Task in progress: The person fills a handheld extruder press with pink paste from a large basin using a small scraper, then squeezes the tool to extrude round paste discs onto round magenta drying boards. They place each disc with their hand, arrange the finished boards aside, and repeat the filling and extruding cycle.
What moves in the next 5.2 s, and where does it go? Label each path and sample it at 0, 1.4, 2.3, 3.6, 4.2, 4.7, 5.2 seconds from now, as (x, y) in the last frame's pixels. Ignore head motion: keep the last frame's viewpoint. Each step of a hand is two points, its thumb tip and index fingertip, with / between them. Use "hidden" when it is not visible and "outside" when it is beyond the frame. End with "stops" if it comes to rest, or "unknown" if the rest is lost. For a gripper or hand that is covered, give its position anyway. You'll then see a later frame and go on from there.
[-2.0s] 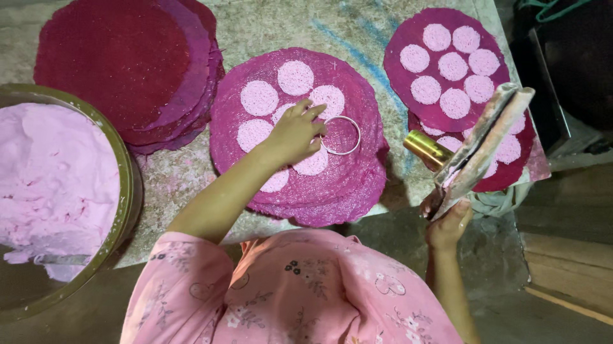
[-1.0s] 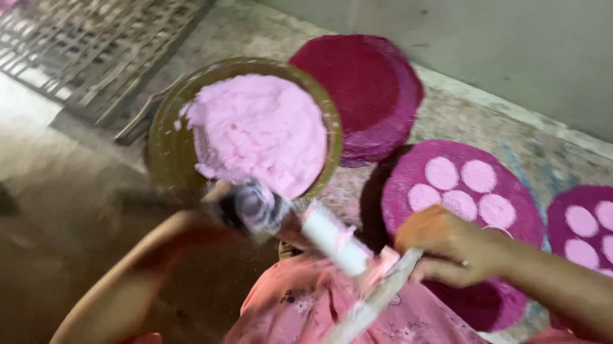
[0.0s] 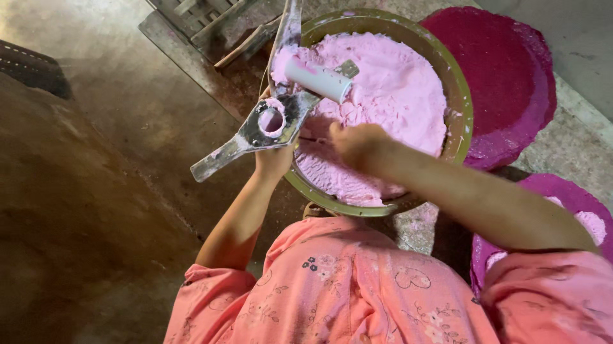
wooden extruder press with brass barrel: (274, 118) (342, 128) (340, 102) (336, 125) (334, 103) (311, 104) (333, 84)
small metal scraper: (318, 140) (403, 130) (400, 127) hidden (387, 120) (434, 75) (386, 106)
left hand: (297, 125)/(293, 113) (352, 139)/(355, 100) (345, 103)/(344, 77) (352, 136)/(353, 94) (345, 111)/(337, 79) (316, 135)/(325, 122) (352, 115)/(351, 101)
right hand: (339, 145)/(343, 138) (427, 147)/(421, 134) (400, 149)/(397, 124) (410, 164)/(404, 151) (390, 149)/(384, 128) (453, 110)/(447, 77) (389, 124)/(392, 107)

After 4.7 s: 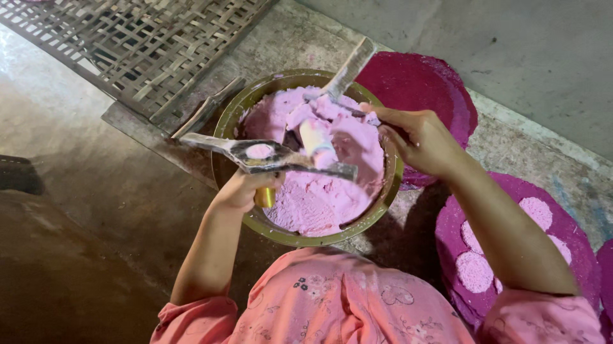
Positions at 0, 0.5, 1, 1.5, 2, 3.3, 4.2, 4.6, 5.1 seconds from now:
wooden extruder press with brass barrel: (266, 153) (280, 132) (282, 156) (308, 154) (310, 154) (253, 179) (221, 193) (254, 195) (367, 215)
small metal scraper: (351, 109) (330, 141) (382, 139) (365, 124) (360, 140) (335, 166) (335, 180) (321, 188) (305, 198)
left hand: (277, 179)/(282, 166) (303, 154)/(300, 143) (297, 178)/(292, 154) (324, 168)/(300, 122) (326, 169)/(298, 125) (266, 207)/(266, 193) (255, 208)/(231, 169) (279, 200)/(223, 153) (349, 242)/(358, 218)
right hand: (383, 133)/(370, 108) (341, 156)/(340, 141) (394, 150)/(380, 147) (384, 150)/(380, 114) (376, 160)/(377, 149) (352, 174)/(345, 172) (343, 185)/(329, 177) (328, 194)/(316, 175) (451, 177)/(394, 140)

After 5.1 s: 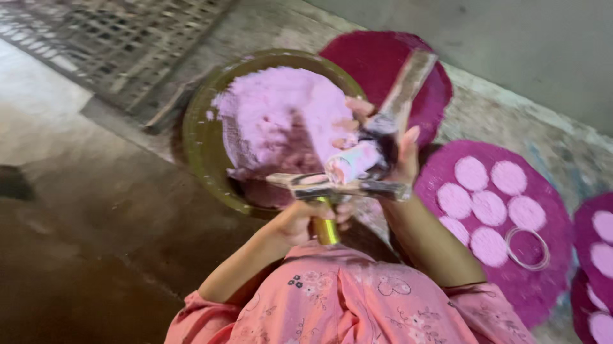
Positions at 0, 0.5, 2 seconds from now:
wooden extruder press with brass barrel: (340, 183) (441, 241) (607, 255)
small metal scraper: (281, 173) (268, 184) (268, 184)
thin white ring mold: (527, 248) (527, 248) (441, 233)
round magenta drying mat with pink discs: (492, 217) (492, 217) (454, 198)
left hand: (327, 213)/(335, 190) (432, 263)/(437, 240) (400, 157)/(399, 138)
right hand: (410, 135)/(360, 108) (480, 275)/(504, 253) (606, 320)/(568, 271)

